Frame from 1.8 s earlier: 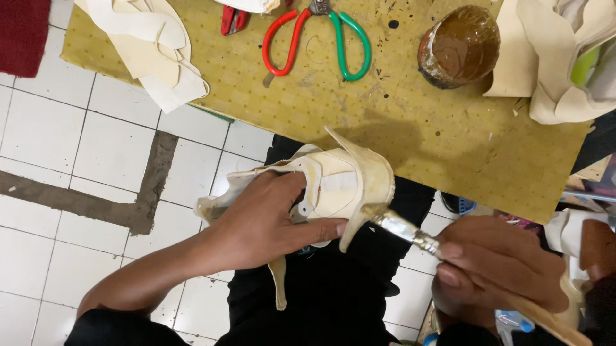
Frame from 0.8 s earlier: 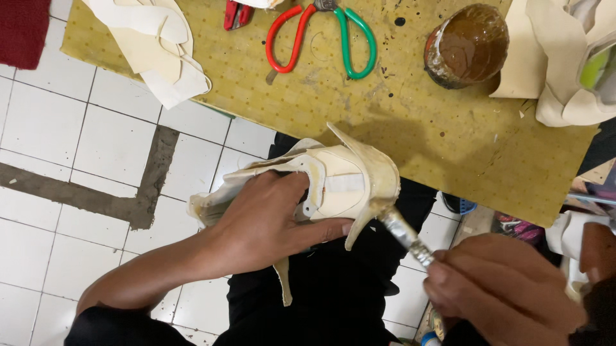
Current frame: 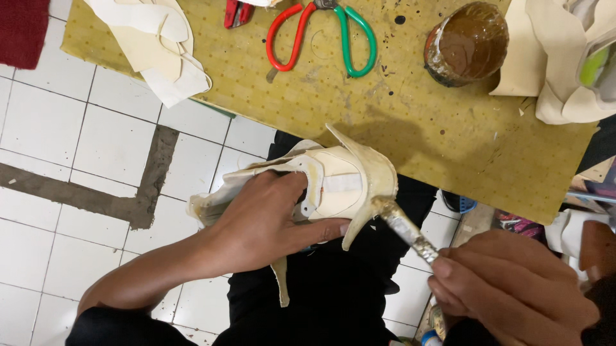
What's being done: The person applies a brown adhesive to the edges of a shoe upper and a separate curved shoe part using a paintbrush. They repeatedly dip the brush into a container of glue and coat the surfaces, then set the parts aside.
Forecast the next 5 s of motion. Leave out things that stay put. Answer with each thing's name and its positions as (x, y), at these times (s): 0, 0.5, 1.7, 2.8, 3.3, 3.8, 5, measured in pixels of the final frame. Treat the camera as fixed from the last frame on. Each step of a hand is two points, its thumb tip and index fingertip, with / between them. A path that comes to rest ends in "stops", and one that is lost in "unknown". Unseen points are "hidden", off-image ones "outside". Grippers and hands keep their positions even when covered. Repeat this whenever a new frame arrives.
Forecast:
cream shoe upper on a last: (314, 188) (312, 192) (320, 195) (330, 203) (323, 203) (320, 204) (290, 192)
wooden-handled paintbrush: (457, 281) (494, 267) (430, 306) (439, 289) (489, 286) (451, 278) (540, 71)
left hand: (344, 232)/(293, 217) (340, 238)/(289, 224) (344, 241)/(301, 224) (338, 240)/(346, 216) (340, 238)/(349, 215) (345, 273)/(339, 228) (322, 227)/(247, 230)
right hand: (421, 294)/(435, 280) (481, 272)/(498, 267) (408, 316)/(416, 309) (433, 308)/(429, 289) (484, 299)/(473, 279) (456, 294)/(447, 265) (517, 69)/(511, 71)

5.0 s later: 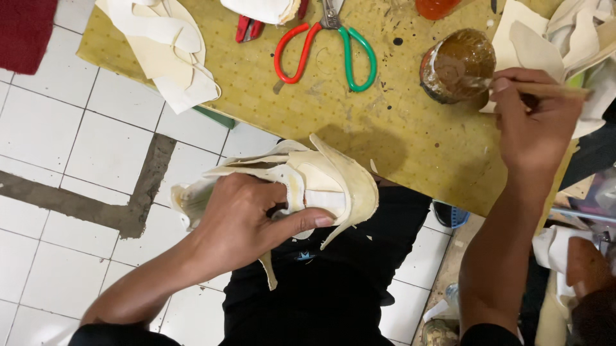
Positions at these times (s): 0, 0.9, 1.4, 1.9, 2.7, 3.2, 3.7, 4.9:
cream shoe upper on a last: (296, 190) (298, 199) (293, 199) (291, 197) (289, 199) stops
wooden-handled paintbrush: (525, 87) (478, 281) (437, 289) (443, 282) (430, 290) (468, 272) (454, 281) (467, 288)
left hand: (327, 225)/(254, 226) (334, 227)/(251, 223) (330, 226)/(249, 226) (328, 225)/(246, 223) (324, 230)/(246, 227) (323, 246)/(256, 244) (323, 230)/(246, 223) (318, 242)/(269, 244)
right hand: (505, 85)/(499, 87) (468, 286)/(467, 267) (415, 291)/(426, 276) (408, 293)/(421, 273) (406, 296)/(416, 278) (426, 265)/(434, 260) (436, 280)/(437, 269) (441, 283)/(433, 265)

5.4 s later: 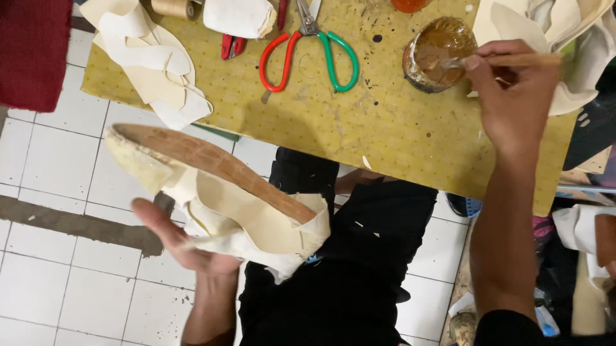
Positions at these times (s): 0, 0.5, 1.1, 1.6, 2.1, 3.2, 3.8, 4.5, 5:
cream shoe upper on a last: (226, 200) (232, 191) (291, 202) (294, 214) (286, 224) (275, 231) (285, 225) (280, 229) (265, 228)
wooden-handled paintbrush: (496, 62) (539, 70) (546, 124) (459, 228) (460, 233) (444, 216) (451, 229) (446, 238) (440, 242)
left hand: (139, 216)/(197, 163) (199, 216)/(222, 177) (309, 247)/(331, 206) (299, 242)/(321, 236) (292, 242)/(319, 227) (295, 273)/(314, 254) (262, 229)/(289, 245) (260, 226)/(301, 229) (282, 245)/(309, 219)
right hand: (473, 62)/(475, 62) (539, 63)/(540, 75) (571, 139)/(551, 141) (433, 239)/(434, 218) (432, 240)/(432, 226) (422, 229)/(417, 212) (420, 238)/(419, 222) (407, 247)/(408, 229) (412, 262)/(412, 244)

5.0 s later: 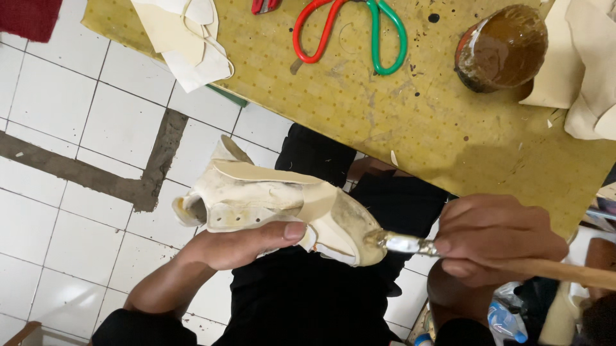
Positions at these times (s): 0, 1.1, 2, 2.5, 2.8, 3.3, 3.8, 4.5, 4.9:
cream shoe upper on a last: (284, 210) (319, 200) (335, 20) outside outside stops
wooden-handled paintbrush: (486, 259) (489, 251) (540, 232) (523, 250) (526, 232) (515, 176) (515, 176) (530, 173) (532, 178)
pile of cream and white cut pieces: (181, 38) (181, 38) (181, 38) (181, 38) (181, 38) (181, 38) (181, 38) (181, 38) (169, 11)
left hand: (303, 232)/(331, 205) (267, 157)/(341, 177) (370, 9)/(322, 69) unknown
right hand: (449, 275)/(450, 255) (452, 253)/(449, 236) (539, 233)/(536, 223) (526, 255)/(524, 245) (530, 237)/(524, 224) (507, 184)/(507, 171) (504, 177)/(508, 166) (520, 172)/(516, 166) (520, 179)/(517, 172)

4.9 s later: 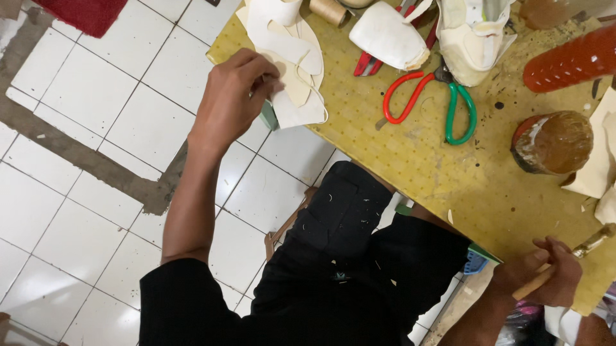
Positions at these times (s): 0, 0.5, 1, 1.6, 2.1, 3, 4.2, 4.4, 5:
wooden-handled paintbrush: (563, 262) (558, 269) (550, 266) outside outside (605, 189) (553, 230) (564, 236) (579, 232)
curved white shoe part: (268, 34) (268, 34) (315, 43) (591, 191) (498, 178) (490, 185) (484, 190) stops
pile of cream and white cut pieces: (289, 75) (305, 68) (308, 52) (361, 65) stops
left hand: (275, 90)/(272, 84) (312, 127)/(300, 95) (303, 60)/(323, 22) (548, 144)/(543, 125) (460, 182)/(462, 175) (479, 202)/(485, 198) (472, 204)/(479, 190) stops
right hand: (551, 261)/(550, 254) (546, 265)/(546, 263) (523, 253)/(529, 247) outside outside (598, 168)/(588, 178) (539, 217)/(533, 217) (544, 219)/(538, 221) (556, 212)/(551, 217)

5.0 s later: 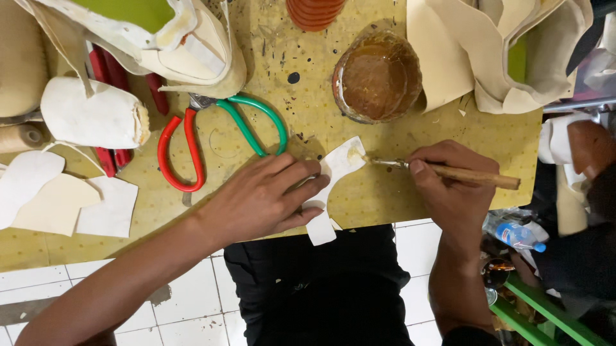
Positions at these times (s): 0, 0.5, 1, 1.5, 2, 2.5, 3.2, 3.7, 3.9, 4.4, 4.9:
wooden-handled paintbrush: (441, 171) (427, 170) (405, 188) (405, 174) (446, 177) (417, 157) (402, 169) (451, 161) (440, 105) (481, 86) (438, 165)
left hand: (321, 211)/(320, 190) (313, 191)/(309, 192) (315, 191)/(307, 195) (315, 190)/(305, 194) (316, 193)/(311, 189) (315, 193)/(309, 191) (314, 190)/(305, 194) (316, 195)/(308, 192) (320, 198)/(309, 193) (317, 198)/(307, 194) (316, 212)/(307, 212)
right hand: (408, 162)/(410, 166) (406, 165)/(406, 168) (387, 179)/(383, 183) (383, 163)/(385, 161) (408, 164)/(409, 166) (390, 151)/(392, 151) (376, 167)/(375, 163) (411, 157)/(408, 158) (417, 99)/(420, 94) (456, 78)/(449, 83) (432, 147)/(426, 162)

